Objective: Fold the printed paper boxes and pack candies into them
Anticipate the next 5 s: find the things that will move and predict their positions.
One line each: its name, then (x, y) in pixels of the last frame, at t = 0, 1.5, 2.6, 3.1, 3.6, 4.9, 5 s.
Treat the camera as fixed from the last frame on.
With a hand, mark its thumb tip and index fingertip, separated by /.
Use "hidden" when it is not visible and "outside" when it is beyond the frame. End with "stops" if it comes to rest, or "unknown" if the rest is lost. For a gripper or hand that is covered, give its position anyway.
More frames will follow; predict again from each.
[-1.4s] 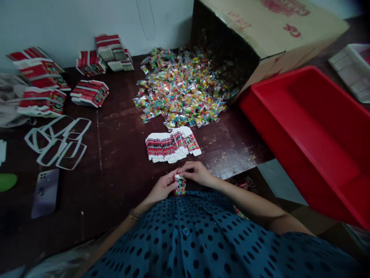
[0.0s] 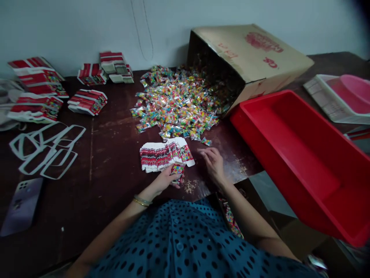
small colorful printed paper box: (185, 153) (185, 153) (175, 179) (173, 192) (175, 190) (171, 198) (172, 199)
left hand: (183, 176)/(183, 168) (176, 170)/(181, 167) (181, 175)/(184, 172) (185, 194)/(185, 189) (184, 185)/(181, 177) (171, 192)/(175, 182) (173, 197)/(174, 183)
right hand: (201, 155)/(198, 153) (181, 171)/(174, 166) (184, 190)/(178, 182) (177, 185)/(177, 184) (180, 183)/(177, 183) (171, 189)/(169, 189) (171, 188)/(169, 188)

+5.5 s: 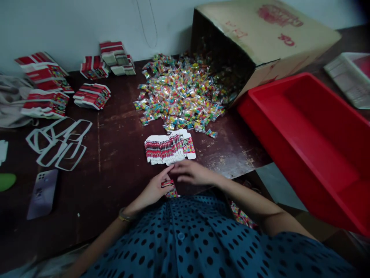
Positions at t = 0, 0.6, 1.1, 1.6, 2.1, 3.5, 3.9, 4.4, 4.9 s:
small colorful printed paper box: (170, 188) (182, 172) (182, 177) (177, 173) (181, 168) hidden hidden hidden hidden
small colorful printed paper box: (188, 145) (188, 145) (188, 145) (188, 145) (188, 145) (182, 149) (182, 171) (186, 169) (181, 186)
left hand: (173, 186)/(174, 167) (186, 173)/(186, 161) (185, 168)/(187, 164) (180, 166)/(184, 167) (182, 173)/(186, 172) (178, 160)/(185, 160) (189, 178)/(187, 173) (186, 167)/(180, 154) (182, 177)/(180, 162)
right hand: (181, 174)/(174, 168) (189, 156)/(190, 155) (183, 166)/(180, 167) (182, 169)/(177, 165) (180, 170)/(177, 166) (191, 163)/(185, 159) (183, 169)/(184, 166) (190, 162)/(190, 150) (183, 174)/(181, 179)

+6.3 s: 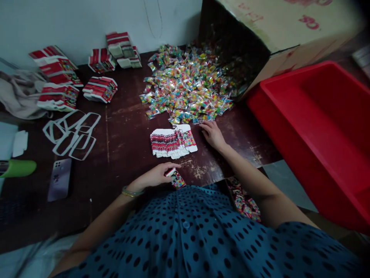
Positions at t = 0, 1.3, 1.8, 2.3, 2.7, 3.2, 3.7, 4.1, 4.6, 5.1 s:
small colorful printed paper box: (176, 178) (182, 158) (193, 161) (188, 166) (187, 167) (192, 170) hidden hidden hidden hidden
small colorful printed paper box: (188, 138) (188, 138) (188, 138) (188, 138) (188, 138) (188, 138) (188, 138) (182, 151) (188, 169) (190, 171)
clear packet of colorful candy: hidden (212, 136) (198, 148) hidden hidden hidden hidden hidden hidden hidden
left hand: (173, 180)/(181, 168) (183, 164)/(184, 155) (198, 171)/(197, 157) (187, 154)/(193, 157) (190, 160)/(195, 160) (196, 170)/(201, 168) (194, 164)/(197, 162) (181, 153)/(187, 152) (196, 172)/(197, 166) (191, 168)/(187, 157)
right hand: (205, 129)/(199, 126) (210, 142)/(211, 132) (198, 151)/(198, 149) (197, 157)/(192, 155) (194, 163)/(188, 158) (199, 165)/(193, 161) unknown

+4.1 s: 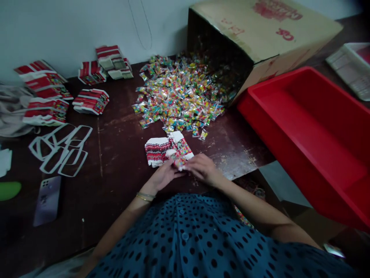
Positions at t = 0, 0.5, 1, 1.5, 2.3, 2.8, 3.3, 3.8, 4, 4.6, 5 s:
small colorful printed paper box: (177, 161) (186, 179) (187, 181) (183, 192) (180, 191) (170, 179) (180, 176) (181, 171) (180, 174) (180, 168) (181, 177)
clear packet of colorful candy: (203, 134) (203, 134) (203, 134) (203, 134) (203, 134) (204, 150) (181, 170) (178, 162) hidden hidden hidden
left hand: (177, 162)/(183, 161) (193, 181)/(194, 174) (188, 178)/(183, 166) (184, 182)/(183, 169) (182, 192)/(183, 172) (170, 185)/(173, 178) (187, 176)/(187, 166) (187, 177)/(186, 166) (178, 163)/(186, 165) (180, 168)/(185, 165) (183, 172)/(188, 168)
right hand: (189, 169)/(184, 164) (185, 173)/(188, 173) (192, 170)/(191, 166) (182, 183)/(181, 186) (183, 194)/(175, 191) (204, 153)/(201, 147) (185, 173)/(182, 167) (183, 163)/(183, 163) (185, 163)/(180, 163) (183, 170)/(176, 168) (187, 171)/(179, 165)

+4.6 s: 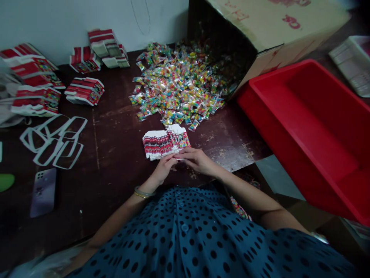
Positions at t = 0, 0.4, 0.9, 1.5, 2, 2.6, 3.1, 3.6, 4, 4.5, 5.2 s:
small colorful printed paper box: (178, 160) (179, 169) hidden hidden hidden hidden hidden hidden hidden hidden hidden
small colorful printed paper box: (183, 140) (183, 140) (181, 137) (182, 167) (192, 169) (181, 181) (178, 183) (175, 182) (159, 171) (181, 165) (179, 165)
clear packet of colorful candy: hidden hidden hidden hidden hidden hidden hidden hidden (195, 156) (183, 156) hidden
left hand: (179, 161)/(184, 158) (182, 165)/(186, 161) (178, 158)/(181, 160) (188, 173)/(187, 164) (192, 165)/(186, 155) (179, 173)/(178, 161) (180, 180)/(183, 170) (176, 181)/(177, 164) (164, 176)/(167, 170) (188, 173)/(186, 163) (180, 161)/(186, 158)
right hand: (182, 162)/(175, 160) (185, 164)/(178, 158) (187, 153)/(183, 146) (178, 166)/(182, 164) (196, 160)/(196, 152) (180, 174)/(177, 173) (176, 173)/(174, 172) (181, 156)/(177, 156) (197, 172)/(193, 160) (186, 158)/(185, 157) (183, 161)/(177, 157)

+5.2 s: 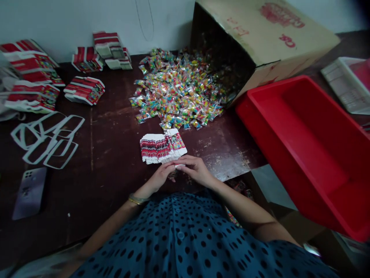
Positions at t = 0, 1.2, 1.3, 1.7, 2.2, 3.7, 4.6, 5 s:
small colorful printed paper box: (177, 142) (177, 142) (177, 142) (177, 142) (177, 142) (177, 181) (179, 185) (181, 185)
clear packet of colorful candy: hidden (176, 161) (181, 152) (186, 151) (193, 156) (197, 149) stops
left hand: (177, 167)/(183, 164) (180, 175)/(179, 166) (183, 174)/(183, 166) (182, 170)/(182, 163) (181, 165)/(181, 159) (187, 183)/(186, 179) (179, 185)/(182, 179) (177, 180)/(183, 173)
right hand: (180, 167)/(174, 163) (187, 160)/(185, 158) (189, 155)/(187, 154) (190, 152)/(188, 152) (193, 156)/(191, 150) (178, 179)/(179, 178) (185, 179)/(182, 177) (183, 181)/(177, 179)

